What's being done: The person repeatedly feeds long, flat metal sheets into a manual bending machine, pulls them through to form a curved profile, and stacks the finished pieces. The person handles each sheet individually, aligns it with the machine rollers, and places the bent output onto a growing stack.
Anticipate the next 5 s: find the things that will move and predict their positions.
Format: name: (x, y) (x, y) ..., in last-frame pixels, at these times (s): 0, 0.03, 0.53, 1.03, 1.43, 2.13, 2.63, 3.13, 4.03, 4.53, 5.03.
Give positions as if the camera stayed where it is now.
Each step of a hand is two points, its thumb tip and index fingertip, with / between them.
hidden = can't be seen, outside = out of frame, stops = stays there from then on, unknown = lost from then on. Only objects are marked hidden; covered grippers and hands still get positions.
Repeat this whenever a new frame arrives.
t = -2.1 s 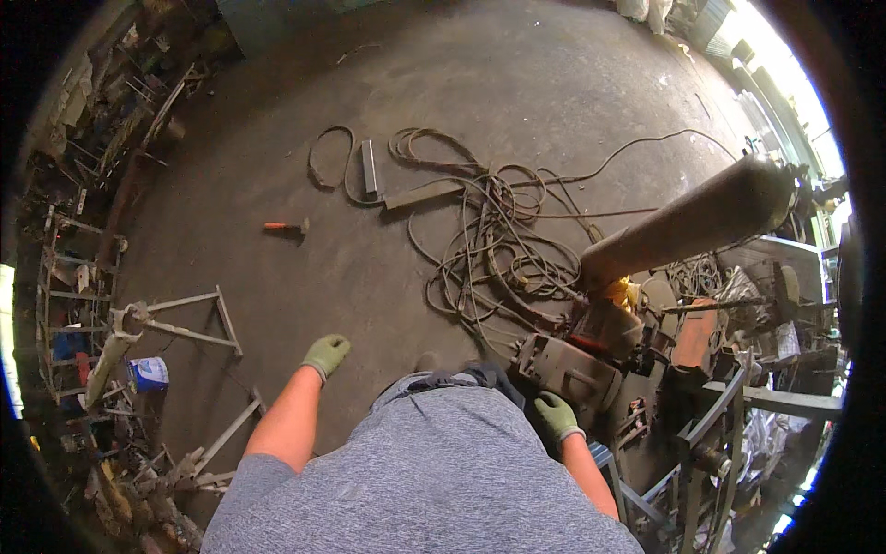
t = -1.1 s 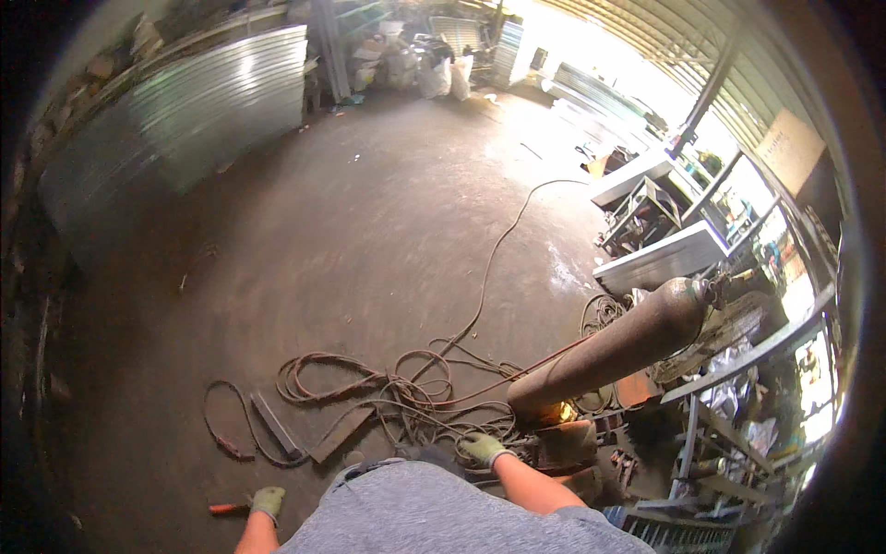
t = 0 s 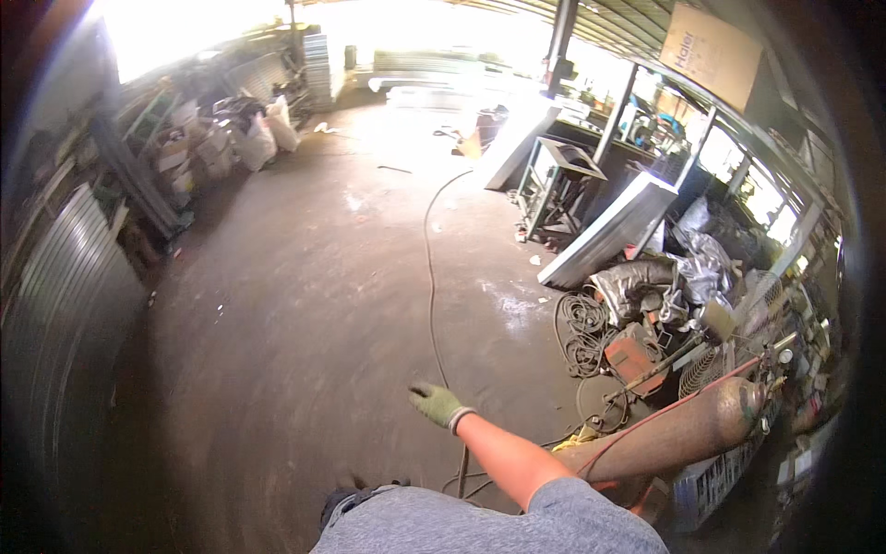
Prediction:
long flat silver metal bar: (598, 224) (598, 224) (598, 224) (598, 224) (598, 224) (598, 224) (614, 226) (617, 229) (615, 228) (603, 197) (568, 164)
left hand: (306, 548)/(307, 553) (306, 542)/(307, 547) (279, 357)/(273, 365) (439, 180)/(445, 163) (534, 117)/(549, 107) (509, 169)/(508, 169) (436, 212)/(430, 217) (454, 205)/(449, 210) (454, 218)/(447, 222) (472, 200)/(466, 200) (494, 174)/(499, 157)
right hand: (413, 402)/(415, 394) (412, 397)/(415, 388) (493, 464)/(496, 474) (508, 333)/(511, 341) (505, 316)/(508, 327) (566, 266)/(575, 279) (624, 222)/(635, 235) (624, 228)/(627, 241) (621, 227)/(624, 240) (599, 195)/(601, 205) (566, 146)/(567, 152)

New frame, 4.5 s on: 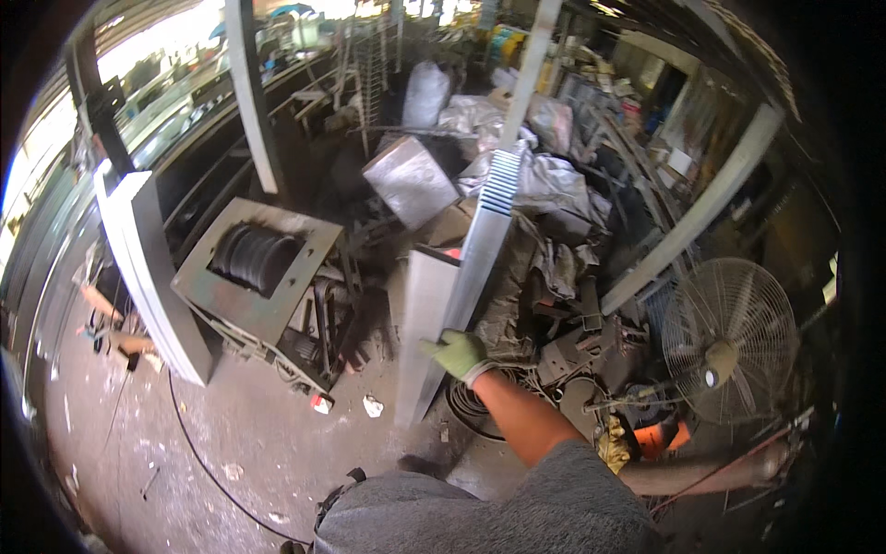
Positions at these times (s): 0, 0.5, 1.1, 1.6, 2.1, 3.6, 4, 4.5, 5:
long flat silver metal bar: (424, 330) (300, 354) (203, 378) (188, 325) (168, 361) (209, 331) (199, 360) (202, 396) (227, 314)
left hand: (296, 530)/(286, 528) (258, 497)/(214, 462) (152, 464)/(133, 443) (133, 448)/(125, 429) (131, 449)/(125, 432) (146, 461)/(147, 452) (155, 498)/(154, 490) (159, 527)/(161, 520) (165, 449)/(166, 448)
right hand: (419, 344)/(432, 341) (277, 380)/(288, 372) (198, 358)/(204, 354) (175, 295)/(179, 302) (169, 323)/(178, 336) (225, 283)/(233, 300) (201, 311)/(211, 339) (190, 367)/(205, 376) (229, 301)/(238, 322)

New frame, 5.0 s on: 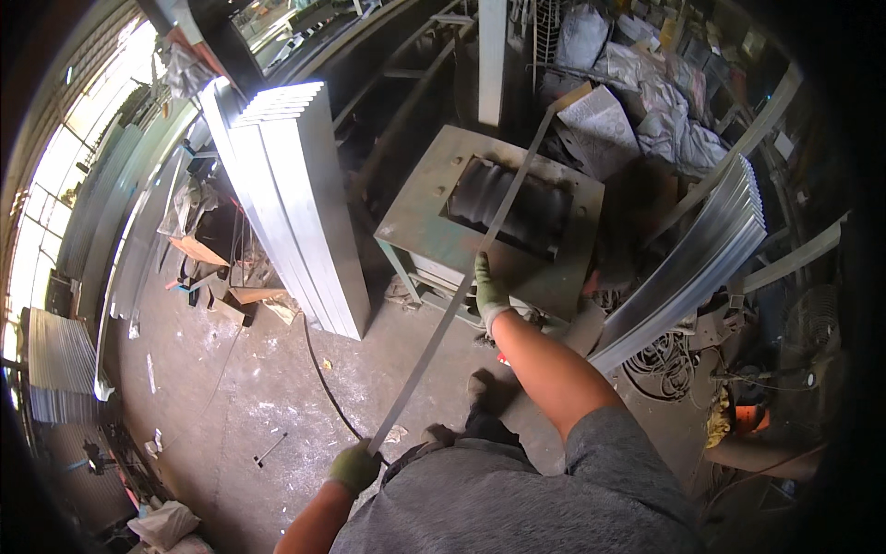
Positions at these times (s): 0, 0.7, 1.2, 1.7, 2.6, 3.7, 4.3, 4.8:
long flat silver metal bar: (469, 274) (535, 140) (521, 170) (475, 298) (472, 301) (464, 328) (448, 393) (458, 347)
left hand: (378, 452)/(373, 449) (484, 237)/(479, 238) (468, 298)/(454, 298) (388, 473)/(382, 471) (397, 457)/(385, 452) (389, 454)/(387, 465) (361, 517)/(364, 518) (388, 488)/(373, 489)
right hand: (473, 258)/(469, 280) (581, 390)/(574, 397) (559, 389)/(554, 397) (470, 350)/(469, 350) (471, 249)/(493, 231) (470, 274)/(476, 253) (424, 384)/(429, 363) (450, 324)/(456, 299)

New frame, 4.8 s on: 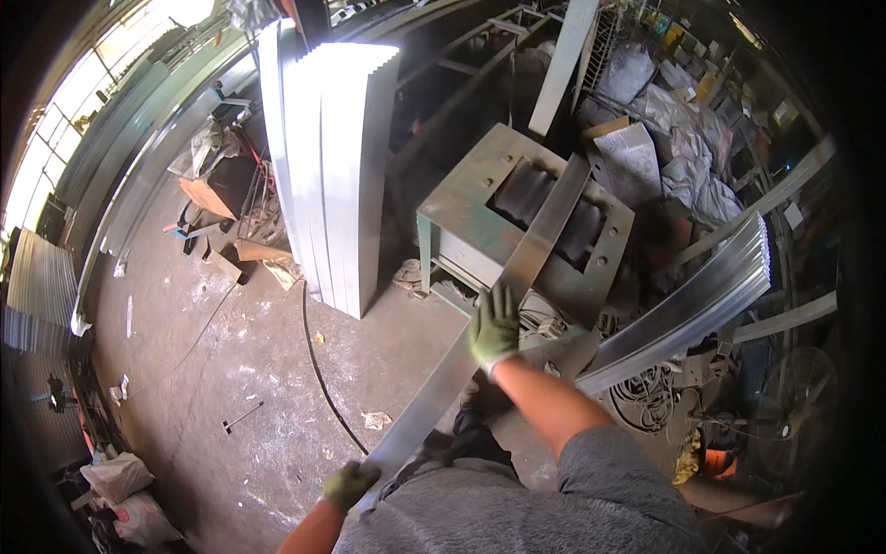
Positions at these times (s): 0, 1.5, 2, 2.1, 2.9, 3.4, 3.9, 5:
long flat silver metal bar: (479, 338) (570, 178) (563, 203) (553, 219) (566, 186) (551, 223) (510, 295) (532, 250)
left hand: (377, 474)/(359, 474) (541, 243)/(512, 252) (518, 293)/(495, 302) (509, 314)/(486, 319) (526, 253)/(498, 264) (486, 344)/(462, 357) (418, 433)/(403, 434) (434, 408)/(426, 380)
right hand: (478, 313)/(487, 290) (544, 209)/(550, 198) (531, 244)/(537, 229) (520, 258)/(527, 244) (537, 213)/(542, 206) (527, 225)/(531, 216) (471, 323)/(472, 314) (490, 259)/(502, 271)

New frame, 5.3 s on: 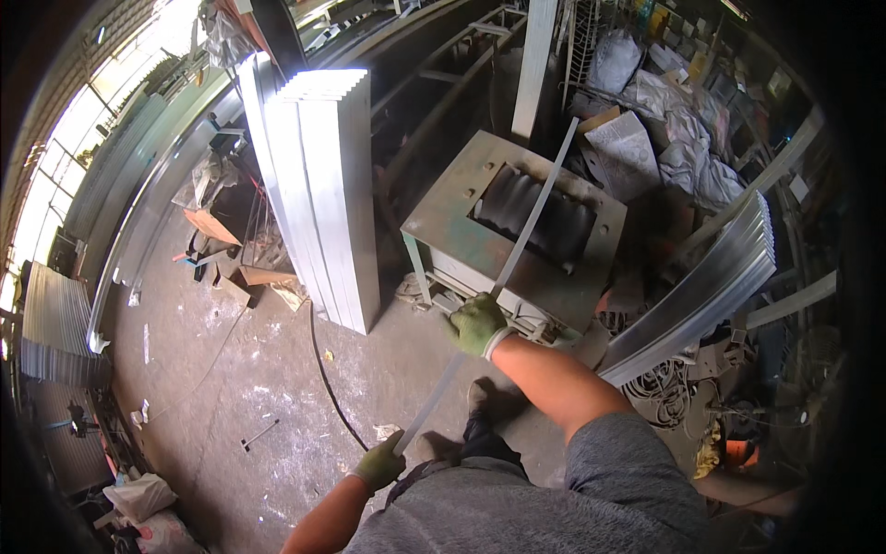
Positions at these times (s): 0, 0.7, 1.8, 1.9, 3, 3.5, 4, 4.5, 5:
long flat silver metal bar: (498, 287) (452, 371) (561, 158) (562, 157) (468, 367) (495, 292) (511, 264) (494, 307) (464, 366)
left hand: (402, 457)/(405, 433) (345, 531)/(349, 516) (520, 241)/(502, 245) (522, 242)/(504, 244) (361, 524)/(356, 514) (397, 456)/(388, 442) (437, 391)/(426, 397) (402, 438)/(398, 448) (359, 498)/(361, 501)
right hand: (443, 317)/(461, 327) (369, 464)/(388, 462) (567, 416)/(570, 408) (572, 416)/(576, 409) (447, 396)/(448, 381) (485, 263)/(494, 251) (503, 216)/(510, 220) (474, 277)/(485, 280) (424, 369)/(434, 367)

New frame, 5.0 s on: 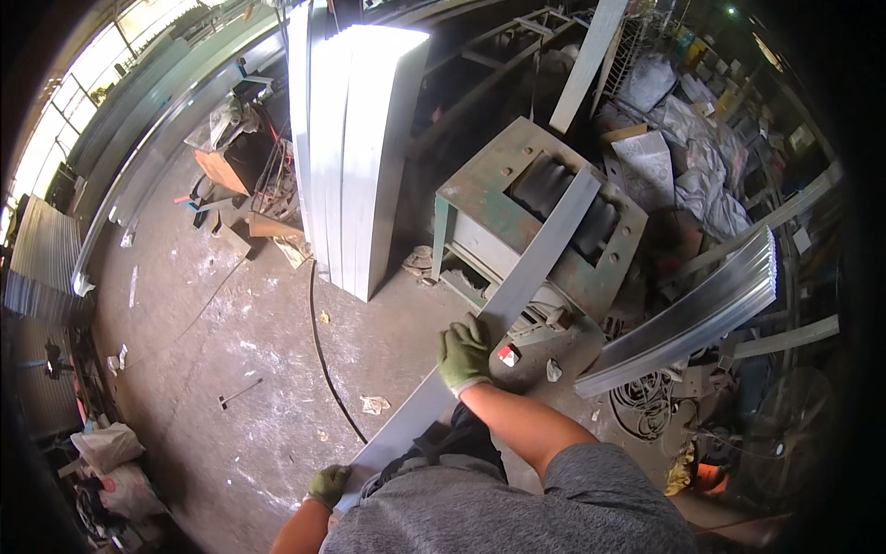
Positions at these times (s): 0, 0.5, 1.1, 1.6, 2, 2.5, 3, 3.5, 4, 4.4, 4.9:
long flat silver metal bar: (478, 341) (460, 360) (540, 248) (589, 181) (593, 172) (596, 167) (575, 203) (584, 187) (567, 212) (552, 246) (491, 331)
left hand: (348, 469)/(347, 473) (318, 497)/(320, 500) (455, 357)/(434, 363) (547, 241)/(519, 250) (555, 246)/(527, 249) (549, 252)/(524, 255) (510, 305)/(487, 316) (546, 250)/(523, 260) (500, 326)/(477, 335) (471, 367)/(451, 374) (387, 455)/(372, 455)
right hand: (441, 337)/(449, 336) (404, 390)/(408, 379) (499, 279)/(508, 258) (553, 228)/(559, 213) (559, 223)/(564, 210) (551, 234)/(555, 220) (542, 244)/(551, 231) (563, 207)/(568, 202) (553, 222)/(558, 211) (535, 253)/(543, 237) (456, 356)/(467, 334)

